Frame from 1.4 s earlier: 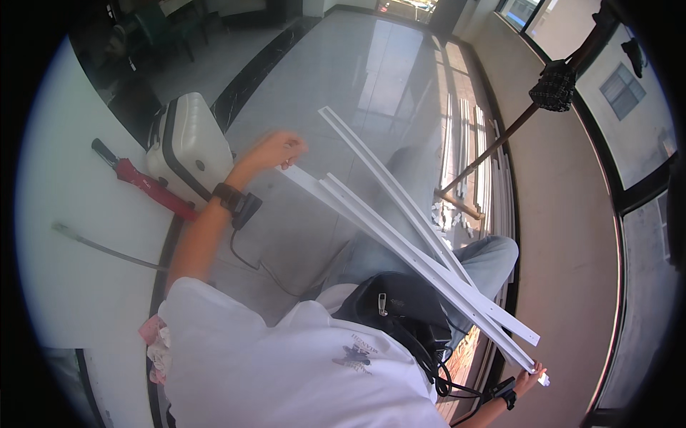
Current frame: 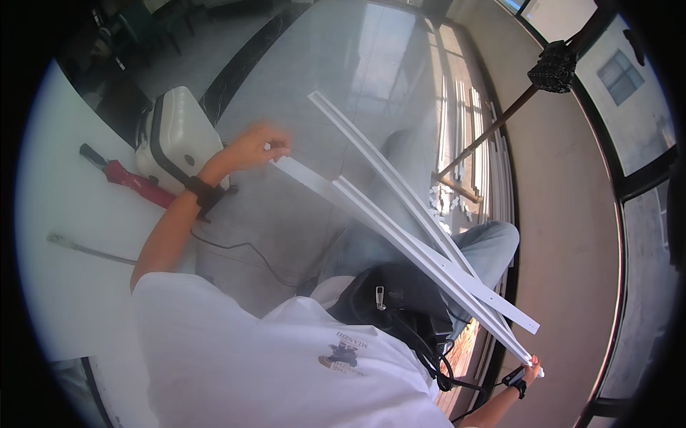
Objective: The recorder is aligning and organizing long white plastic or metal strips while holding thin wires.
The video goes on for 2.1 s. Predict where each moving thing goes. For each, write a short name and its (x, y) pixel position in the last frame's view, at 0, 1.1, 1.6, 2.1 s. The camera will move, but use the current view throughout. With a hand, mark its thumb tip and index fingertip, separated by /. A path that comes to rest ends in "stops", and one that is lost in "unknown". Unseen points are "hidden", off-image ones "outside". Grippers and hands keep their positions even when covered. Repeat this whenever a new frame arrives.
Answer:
white channel strip: (443, 276) (448, 269) (465, 299) (412, 265)
left hand: (291, 151)/(285, 154) (319, 179)/(308, 183) (257, 134)/(255, 143) (273, 127)/(268, 135)
right hand: (541, 349)/(536, 352) (566, 352)/(558, 352) (568, 371)/(560, 370) (535, 342)/(531, 340)

